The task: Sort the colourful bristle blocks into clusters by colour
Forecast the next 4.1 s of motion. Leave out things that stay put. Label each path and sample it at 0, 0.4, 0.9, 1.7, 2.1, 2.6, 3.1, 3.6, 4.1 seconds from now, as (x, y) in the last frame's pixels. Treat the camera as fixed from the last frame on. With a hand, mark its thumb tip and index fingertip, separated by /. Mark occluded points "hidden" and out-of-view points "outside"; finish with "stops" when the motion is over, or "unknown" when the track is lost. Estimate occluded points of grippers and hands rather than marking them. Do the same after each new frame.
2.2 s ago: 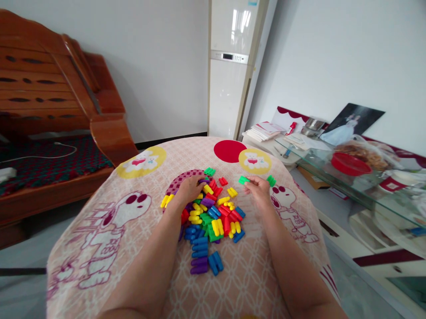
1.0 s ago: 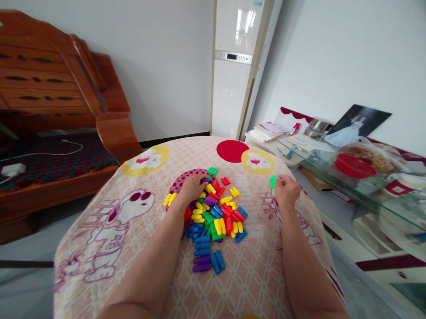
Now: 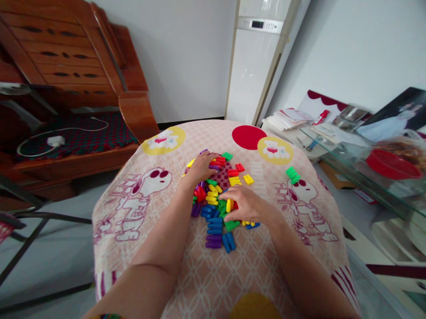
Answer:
green plastic block: (223, 209) (231, 180) (253, 177) (281, 172) (279, 172) (288, 171) (288, 176) stops
green plastic block: hidden (220, 208) (220, 208) (220, 208) (220, 208) (220, 208) (220, 208) (220, 209) (247, 169)
left hand: (216, 171)/(220, 157) (215, 167)/(219, 155) (218, 161)/(221, 156) (218, 161)/(220, 157) (218, 161)/(221, 157) (218, 162)/(221, 157) (216, 163)/(220, 157) (216, 162)/(220, 158) (232, 161)/(232, 157)
right hand: (223, 220)/(219, 203) (233, 185)/(231, 183) unknown

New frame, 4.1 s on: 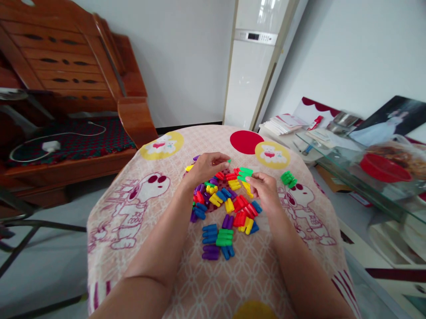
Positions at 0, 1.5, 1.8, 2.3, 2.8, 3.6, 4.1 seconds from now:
green plastic block: (245, 174) (284, 176) (284, 177) (283, 179) (283, 179) hidden hidden
green three-prong block: (225, 237) (225, 237) (225, 237) (222, 237) (226, 212) (282, 177) (279, 178)
left hand: (230, 166)/(231, 162) (224, 165)/(223, 166) (210, 160)/(211, 160) (202, 157)/(203, 157) (206, 157)/(205, 158) (207, 158)/(207, 158) (200, 157)/(201, 156)
right hand: (246, 178)/(249, 182) (285, 180)/(283, 179) (272, 177)/(272, 177) (223, 241)/(225, 235) (226, 212)/(227, 212) (285, 178)/(282, 175) (282, 177)/(282, 176)

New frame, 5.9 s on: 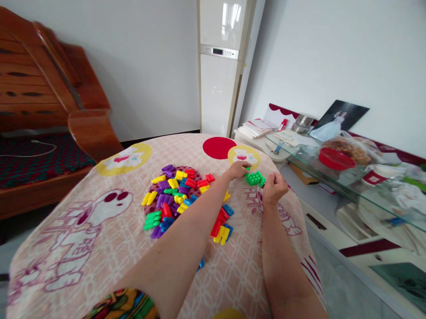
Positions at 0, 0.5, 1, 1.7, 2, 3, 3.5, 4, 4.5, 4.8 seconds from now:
small green block: hidden hidden hidden (177, 190) (185, 188) (255, 182) (258, 185) (254, 184) hidden hidden
small green block: (171, 191) (171, 191) (171, 191) (171, 191) (171, 191) (171, 191) (171, 191) (171, 191) (178, 185) (206, 186)
left hand: (247, 172)/(252, 166) (247, 171)/(256, 169) (239, 159)/(243, 154) (172, 195)/(180, 193) (182, 190)/(187, 188) (197, 182)/(199, 181) (190, 179)/(192, 177) (167, 183)/(170, 182) (175, 185)/(178, 182) (201, 187)/(208, 178)
right hand: (273, 174)/(268, 176) (271, 173)/(267, 176) (264, 173)/(261, 176) (239, 180)/(239, 184) (236, 179)/(236, 183) (256, 178)/(256, 178) (260, 181)/(260, 184) (253, 176)/(256, 181) (233, 181)/(236, 188) (213, 191)/(211, 190)

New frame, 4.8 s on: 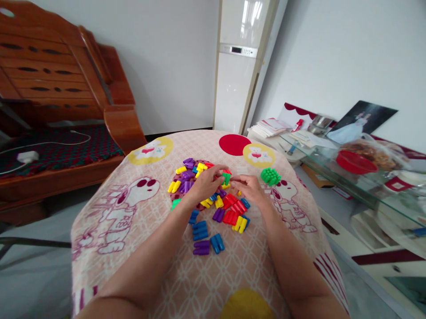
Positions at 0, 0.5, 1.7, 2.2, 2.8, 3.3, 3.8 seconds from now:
small green block: (226, 178) (243, 176) hidden hidden hidden hidden hidden
green three-prong block: (176, 204) (176, 204) (176, 204) (176, 204) (177, 210) (177, 200) (214, 189)
left hand: (222, 178)/(227, 172) (224, 184)/(228, 182) (184, 197)/(187, 192) (180, 201)/(194, 186) (181, 206)/(189, 196) (184, 194)/(189, 190) (214, 181)/(213, 184)
right hand: (232, 183)/(229, 182) (243, 176)/(243, 173) (249, 178)/(250, 181) (250, 178)/(250, 183) (244, 181)/(244, 186) (246, 179)/(245, 183) (289, 172)/(283, 172)

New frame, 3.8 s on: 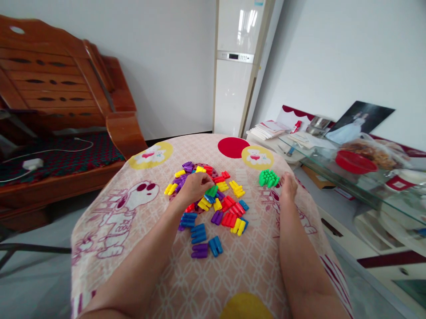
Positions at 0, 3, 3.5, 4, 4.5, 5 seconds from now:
small green block: hidden (203, 170) (203, 170) (203, 170) (203, 170) (226, 174)
left hand: (212, 184)/(211, 187) (199, 180)/(203, 175) (184, 171)/(183, 164) (187, 175)/(187, 167) stops

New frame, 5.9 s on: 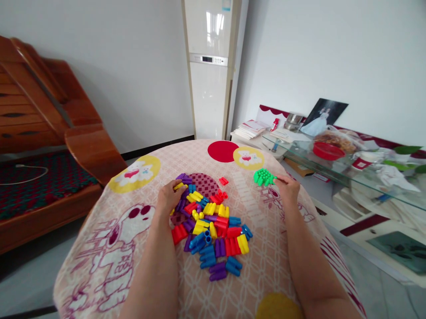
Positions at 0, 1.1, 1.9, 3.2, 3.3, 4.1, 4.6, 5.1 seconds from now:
red two-prong block: (224, 181) (224, 181) (221, 180) (234, 174) stops
red plastic block: (216, 199) (216, 199) (216, 199) (216, 199) (206, 199) (230, 179) (233, 176) (232, 175)
right hand: (275, 179)/(274, 176) (263, 180)/(266, 179) (214, 192)/(212, 189) (212, 195)/(208, 197) (210, 201)/(207, 201) (233, 180)/(234, 178) (235, 179)/(236, 181) (231, 179)/(232, 180)

